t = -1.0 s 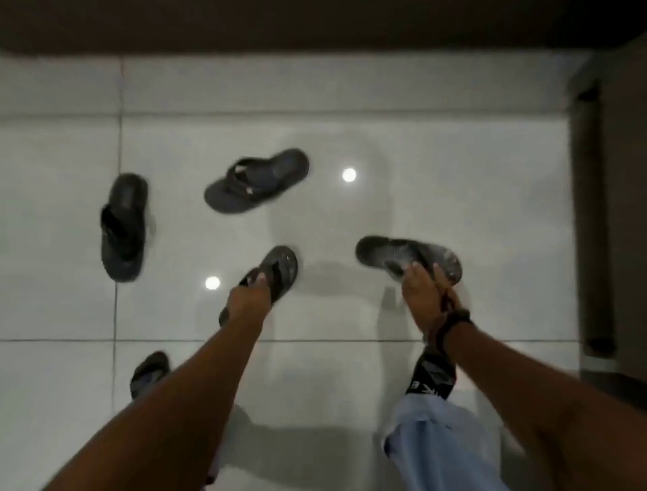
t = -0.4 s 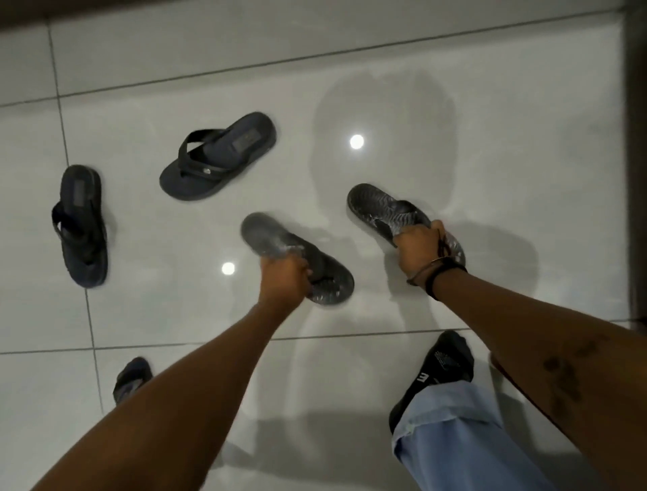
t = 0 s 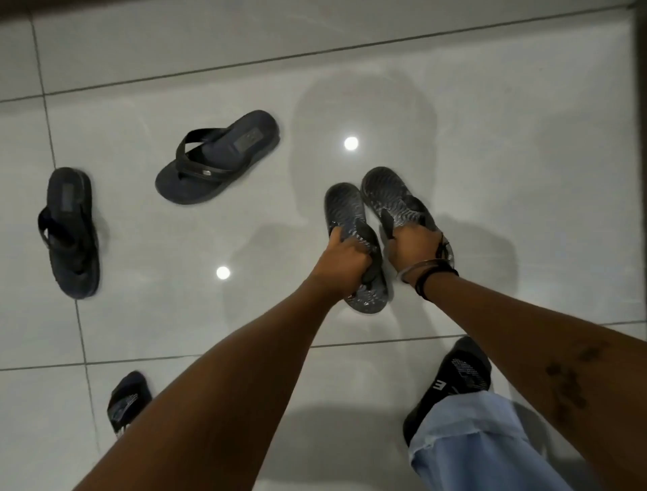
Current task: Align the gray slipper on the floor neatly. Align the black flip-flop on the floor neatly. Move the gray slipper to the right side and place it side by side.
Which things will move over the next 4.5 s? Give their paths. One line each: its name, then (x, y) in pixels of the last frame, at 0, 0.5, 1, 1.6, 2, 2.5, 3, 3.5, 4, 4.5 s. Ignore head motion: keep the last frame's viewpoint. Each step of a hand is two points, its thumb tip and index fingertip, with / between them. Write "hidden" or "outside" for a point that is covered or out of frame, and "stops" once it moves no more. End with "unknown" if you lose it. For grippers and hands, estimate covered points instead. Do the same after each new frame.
gray patterned slipper: (356, 248) (341, 212) (341, 212) (341, 212) (341, 212) (341, 212) (341, 212) (358, 247) (370, 169) (373, 118)
gray patterned slipper: (407, 221) (379, 202) (379, 202) (379, 202) (379, 202) (379, 202) (379, 202) (406, 223) (420, 153) (424, 105)
black flip-flop: (70, 233) (63, 233) (77, 227) (84, 228) (34, 198) (23, 158) (10, 155) hidden hidden hidden
black flip-flop: (217, 157) (220, 156) (162, 215) (152, 225) (86, 192) (81, 160) (75, 161) (90, 159) stops
left hand: (366, 273)/(369, 262) (74, 207)/(64, 205) (74, 256)/(80, 261) (108, 236)/(99, 240) (33, 193)/(26, 195) (31, 159)/(14, 155) (31, 144)/(16, 156) (279, 235)/(241, 190) stops
right hand: (395, 230)/(399, 225) (138, 153)/(180, 152) (120, 249)/(128, 249) (177, 229)/(190, 182) (183, 239)/(192, 167) (190, 238)/(196, 165) (180, 233)/(197, 169) (371, 253)/(389, 252) (385, 164)/(392, 163) (381, 87)/(401, 104)

